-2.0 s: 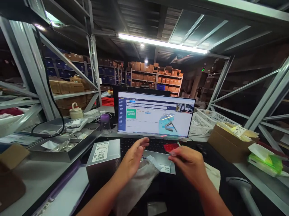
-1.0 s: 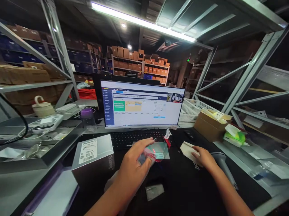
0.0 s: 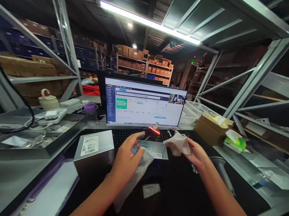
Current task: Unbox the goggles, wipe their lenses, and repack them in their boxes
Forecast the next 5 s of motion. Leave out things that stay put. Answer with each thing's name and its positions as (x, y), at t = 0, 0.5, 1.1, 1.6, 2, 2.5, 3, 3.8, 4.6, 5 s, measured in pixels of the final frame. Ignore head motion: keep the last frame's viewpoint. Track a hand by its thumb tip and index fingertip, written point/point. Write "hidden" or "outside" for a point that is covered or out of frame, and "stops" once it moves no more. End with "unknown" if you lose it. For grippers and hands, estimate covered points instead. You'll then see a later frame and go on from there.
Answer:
red-tinted goggles: (147, 139) (151, 140) (153, 144) (153, 141) (154, 141) (154, 140) (154, 146) (151, 164) (152, 161) (153, 166)
white cleaning cloth: (177, 144) (139, 160) (159, 154) (162, 153) (170, 151) (174, 147) (171, 150) (162, 165) (151, 182) (165, 177)
translucent plastic pouch: (133, 179) (110, 178) (114, 175) (116, 175) (118, 176) (132, 185) (134, 185) (128, 189) (126, 193) (126, 192)
left hand: (140, 147)/(145, 134) (147, 151)/(147, 135) (147, 149)/(149, 135) (148, 151)/(149, 136) (148, 153)/(151, 137) (147, 152)/(154, 136) (146, 153)/(158, 140) (144, 158)/(149, 153) (149, 159)/(154, 153) (147, 159)/(154, 153)
right hand: (183, 136)/(181, 138) (146, 151)/(145, 151) (153, 156)/(160, 160) (152, 154)/(160, 159) (156, 150)/(164, 157) (160, 147)/(169, 151) (166, 142)/(175, 144) (172, 160)/(175, 163) (160, 169)/(170, 168) (170, 168)/(179, 165)

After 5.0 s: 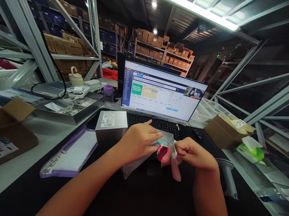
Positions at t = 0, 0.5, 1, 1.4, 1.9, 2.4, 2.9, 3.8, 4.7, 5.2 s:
red-tinted goggles: (161, 150) (159, 151) (160, 150) (157, 145) (160, 145) (161, 142) (158, 142) (161, 144) (166, 132) (169, 126)
white cleaning cloth: (173, 161) (169, 162) (169, 163) (155, 157) (174, 153) (188, 142) (171, 156) (156, 161) (159, 160) (172, 146)
translucent plastic pouch: (135, 164) (134, 164) (134, 163) (135, 164) (134, 160) (136, 158) (135, 159) (133, 167) (127, 173) (124, 153)
left hand: (156, 143)/(163, 139) (158, 143)/(163, 140) (156, 141)/(162, 138) (158, 140)/(163, 139) (152, 137)/(160, 132) (150, 134)/(158, 128) (151, 136)/(158, 128) (156, 141)/(162, 139) (159, 141)/(166, 141) (159, 144)/(167, 133)
right hand: (176, 156)/(187, 155) (170, 155)/(183, 153) (173, 159)/(185, 158) (160, 153)/(170, 157) (174, 150)/(188, 151) (190, 140)/(203, 144) (172, 152)/(184, 154) (162, 154)/(174, 159) (169, 149)/(177, 156) (179, 145)/(188, 153)

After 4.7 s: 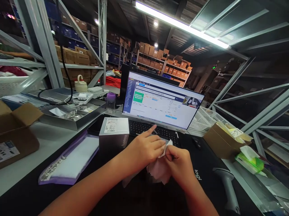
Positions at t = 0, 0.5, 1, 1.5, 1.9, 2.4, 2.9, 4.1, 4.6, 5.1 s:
red-tinted goggles: (167, 139) (169, 133) (170, 135) (169, 134) (169, 134) (166, 136) (169, 139) (166, 155) (165, 162) (163, 161)
white cleaning cloth: (160, 167) (173, 152) (172, 159) (167, 150) (168, 158) (171, 146) (179, 148) (180, 158) (178, 174) (173, 172)
translucent plastic pouch: (129, 178) (127, 158) (129, 156) (131, 157) (142, 171) (131, 156) (135, 157) (138, 172) (138, 172) (138, 175)
left hand: (160, 148)/(167, 147) (160, 150)/(168, 139) (156, 150)/(169, 143) (157, 149)/(169, 144) (156, 148)/(167, 142) (160, 147)/(165, 143) (167, 153)/(170, 148) (160, 152)/(163, 155) (159, 151)/(159, 157) (164, 154)/(162, 158)
right hand: (169, 156)/(177, 163) (179, 152)/(188, 160) (177, 142)/(188, 154) (173, 145)/(181, 157) (165, 148)/(176, 158) (177, 138)/(183, 150) (186, 137)/(188, 149) (177, 154)/(194, 161) (175, 169)/(191, 164) (171, 165)/(185, 159)

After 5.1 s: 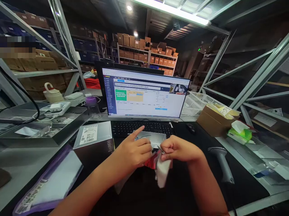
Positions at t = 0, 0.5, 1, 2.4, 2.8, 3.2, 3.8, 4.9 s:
red-tinted goggles: (151, 160) (154, 156) (157, 148) (149, 143) (154, 155) (152, 153) (142, 129) (153, 136)
white cleaning cloth: (163, 168) (162, 166) (188, 133) (152, 163) (169, 165) (159, 159) (163, 130) (161, 141)
translucent plastic pouch: (123, 182) (121, 187) (127, 176) (114, 164) (124, 185) (125, 184) (134, 167) (117, 169)
left hand: (150, 152)/(150, 156) (154, 154)/(151, 160) (143, 147)/(145, 151) (152, 152)/(150, 158) (151, 151)/(151, 154) (153, 151)/(152, 153) (140, 138)/(139, 139) (155, 153)/(155, 148)
right hand: (158, 162)/(174, 151) (156, 157)/(173, 154) (189, 122)/(192, 116) (155, 160)/(162, 156) (171, 158)/(181, 154) (162, 155)/(174, 153) (166, 126)/(160, 121) (158, 139)/(172, 144)

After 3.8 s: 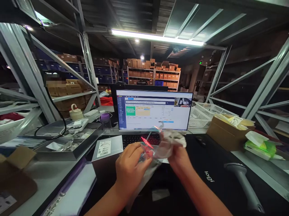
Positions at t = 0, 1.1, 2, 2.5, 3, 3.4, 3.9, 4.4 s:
red-tinted goggles: (150, 142) (160, 148) (149, 139) (148, 139) (149, 140) (151, 138) (150, 140) (161, 143)
white cleaning cloth: (169, 143) (167, 153) (177, 150) (171, 154) (169, 156) (179, 151) (156, 150) (164, 153)
translucent plastic pouch: (144, 179) (129, 180) (145, 177) (142, 179) (142, 179) (143, 177) (140, 181) (123, 178)
left hand: (148, 151)/(147, 151) (163, 166)/(163, 161) (149, 151)/(146, 158) (148, 150)/(145, 156) (148, 150)/(146, 155) (149, 150)/(147, 153) (149, 153)/(149, 148) (155, 158)/(162, 150)
right hand: (171, 139)/(166, 134) (165, 151)/(178, 156) (175, 139)/(169, 137) (170, 146)/(167, 147) (171, 143)/(168, 145) (180, 137)/(178, 137) (160, 154)/(158, 161) (164, 151)/(175, 155)

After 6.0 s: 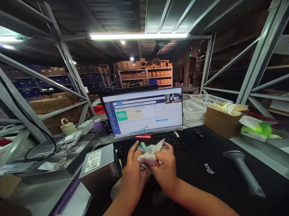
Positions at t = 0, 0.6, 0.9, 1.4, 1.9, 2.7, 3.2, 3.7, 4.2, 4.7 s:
red-tinted goggles: (144, 142) (152, 159) (144, 167) (135, 156) (149, 149) (147, 152) (143, 152) (149, 155) (155, 151) (155, 155)
white cleaning cloth: (150, 155) (162, 157) (149, 181) (169, 137) (146, 164) (144, 168) (183, 136) (194, 153) stops
translucent plastic pouch: (116, 189) (138, 188) (131, 202) (132, 186) (111, 196) (114, 191) (134, 188) (128, 195) (130, 190) (126, 193)
left hand: (144, 162)/(146, 151) (138, 161)/(144, 143) (143, 168)/(149, 163) (126, 156)/(128, 150) (142, 162)/(140, 150) (144, 164)/(140, 144) (135, 156)/(138, 139) (137, 159)/(146, 143) (140, 159)/(133, 137) (141, 155)/(144, 154)
right hand: (145, 160)/(158, 170) (161, 160)/(173, 163) (157, 178)/(162, 178) (170, 141)/(173, 141) (145, 165)/(159, 169) (146, 164)/(160, 173) (180, 140)/(189, 141) (167, 147)/(159, 137) (169, 137)/(171, 146) (164, 150)/(167, 157)

